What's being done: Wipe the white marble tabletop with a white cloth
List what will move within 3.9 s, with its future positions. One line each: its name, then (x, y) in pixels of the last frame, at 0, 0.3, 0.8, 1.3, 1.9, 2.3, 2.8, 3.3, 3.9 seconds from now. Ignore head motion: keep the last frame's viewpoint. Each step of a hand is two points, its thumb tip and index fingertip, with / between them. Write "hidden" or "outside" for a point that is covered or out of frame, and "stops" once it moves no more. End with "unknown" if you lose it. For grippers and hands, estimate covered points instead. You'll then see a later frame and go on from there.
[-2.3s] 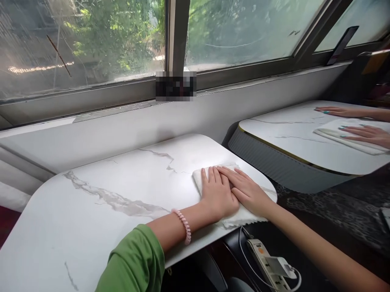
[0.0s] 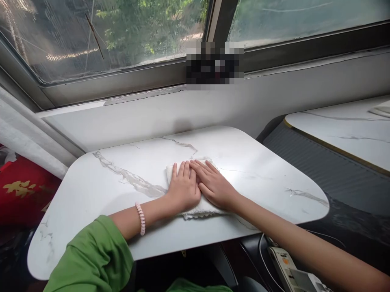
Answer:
folded white cloth: (194, 188) (179, 166) (169, 147) (172, 168) (171, 226) (163, 213) (136, 157) (139, 168) (128, 231)
left hand: (197, 184)/(194, 166) (177, 158)/(177, 147) (166, 142)/(168, 135) (169, 161)/(169, 150) (170, 218)/(171, 194) (162, 206)/(162, 185) (134, 150)/(138, 143) (139, 162)/(139, 151) (126, 224)/(129, 202)
right hand: (199, 181)/(187, 161) (179, 156)/(174, 146) (170, 141)/(164, 134) (173, 160)/(167, 149) (172, 217)/(161, 192) (165, 205)/(154, 183) (136, 148)/(132, 142) (139, 160)/(134, 150) (127, 221)/(119, 200)

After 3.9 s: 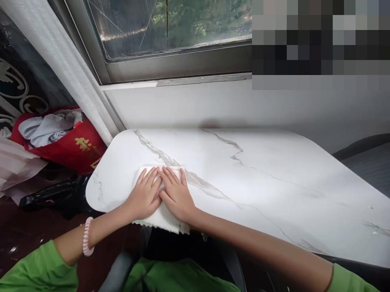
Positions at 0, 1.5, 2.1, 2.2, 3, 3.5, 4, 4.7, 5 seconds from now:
folded white cloth: (161, 198) (117, 173) (114, 176) (118, 168) (131, 139) (119, 165) (121, 197) (153, 140) (156, 137)
left hand: (161, 192)/(165, 175) (116, 170)/(122, 157) (113, 171)/(117, 158) (118, 162)/(121, 151) (131, 134)/(135, 129) (119, 159)/(124, 149) (119, 191)/(124, 172) (153, 135)/(157, 128) (156, 132)/(160, 125)
right hand: (162, 190)/(156, 171) (113, 165)/(119, 154) (113, 167)/(114, 157) (118, 159)/(118, 149) (131, 132)/(133, 127) (118, 157)/(121, 147) (117, 190)/(119, 172) (154, 132)/(154, 126) (158, 129)/(157, 123)

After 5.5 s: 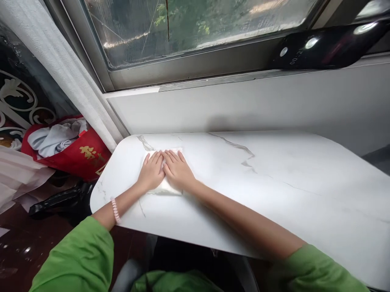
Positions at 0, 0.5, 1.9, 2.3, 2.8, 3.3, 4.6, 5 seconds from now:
folded white cloth: (165, 173) (183, 216) (207, 172) (255, 227) (242, 189) (232, 144) (316, 217) (264, 154)
left hand: (162, 166)/(164, 155) (181, 208)/(183, 186) (210, 165)/(208, 152) (263, 224)/(253, 196) (248, 180)/(243, 162) (236, 136)/(236, 129) (332, 214)/(318, 183) (271, 147)/(269, 136)
right hand: (164, 165)/(162, 153) (182, 208)/(176, 186) (211, 162)/(203, 151) (259, 220)/(253, 190) (246, 172)/(235, 158) (239, 133)/(230, 126) (324, 201)/(301, 179) (272, 143)/(259, 134)

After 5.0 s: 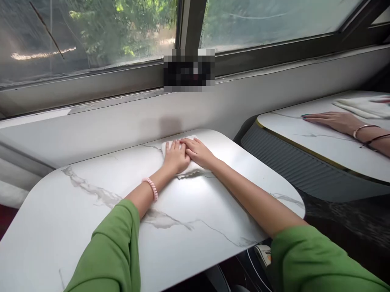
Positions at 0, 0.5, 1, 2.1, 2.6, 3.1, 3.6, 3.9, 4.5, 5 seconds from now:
folded white cloth: (185, 158) (185, 150) (244, 195) (217, 150) (205, 141) (232, 170) (247, 202) (233, 192) (172, 155) (174, 161)
left hand: (187, 152)/(184, 142) (185, 144)/(183, 137) (256, 189)/(241, 167) (220, 145)/(213, 136) (207, 136)/(203, 130) (238, 166)/(228, 149) (257, 199)/(242, 175) (239, 189)/(229, 169) (175, 150)/(173, 143) (175, 156)/(173, 147)
right hand: (186, 149)/(178, 142) (184, 142)/(177, 136) (249, 181)/(232, 166) (216, 142)/(206, 136) (205, 133)/(197, 128) (233, 160)/(221, 149) (249, 190)/(233, 174) (235, 182)/(220, 169) (175, 147)/(168, 141) (176, 153)/(169, 146)

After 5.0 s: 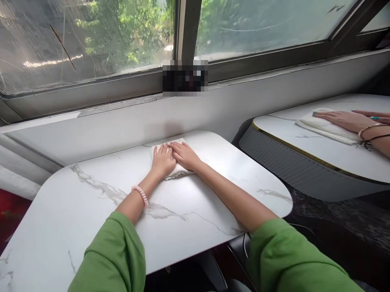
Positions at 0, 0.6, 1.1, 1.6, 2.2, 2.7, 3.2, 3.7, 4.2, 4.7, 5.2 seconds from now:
folded white cloth: (172, 160) (185, 220) (159, 183) (148, 159) (150, 181) (146, 233) (128, 227) (113, 172) (107, 198) (76, 262) (80, 194)
left hand: (173, 156)/(172, 147) (190, 216)/(187, 192) (159, 177)/(158, 164) (147, 153)/(148, 146) (149, 173)/(150, 162) (146, 226)/(146, 202) (125, 215)/(127, 194) (107, 165)/(112, 157) (101, 191)/(106, 178) (70, 252)/(79, 226) (74, 185)/(83, 176)
right hand: (174, 152)/(168, 146) (187, 209)/(176, 189) (159, 172)/(153, 164) (148, 151)/(144, 145) (151, 170)/(149, 160) (149, 224)/(139, 200) (127, 212)/(123, 192) (112, 164)/(112, 155) (105, 191)/(107, 176) (71, 257)/(73, 228) (76, 189)/(79, 175)

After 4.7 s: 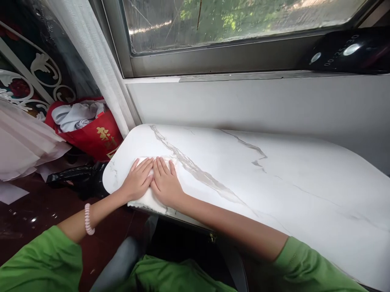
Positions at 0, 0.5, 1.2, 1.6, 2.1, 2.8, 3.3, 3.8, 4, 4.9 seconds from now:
folded white cloth: (151, 184) (153, 144) (146, 141) (127, 173) (125, 180) (149, 134) (148, 140) (155, 181) (161, 191) (175, 138)
left hand: (150, 176)/(155, 164) (152, 135)/(158, 132) (145, 136)/(152, 130) (123, 168)/(130, 157) (119, 171)/(126, 160) (148, 127)/(153, 124) (149, 134)/(154, 129) (153, 172)/(158, 160) (158, 182)/(164, 168) (173, 132)/(178, 127)
right hand: (151, 180)/(152, 163) (153, 139)/(156, 130) (148, 138)/(151, 128) (124, 170)/(128, 155) (120, 175)/(125, 158) (150, 129)/(152, 122) (151, 136)/(153, 127) (154, 176)/(155, 160) (159, 187)/(158, 169) (176, 134)/(177, 125)

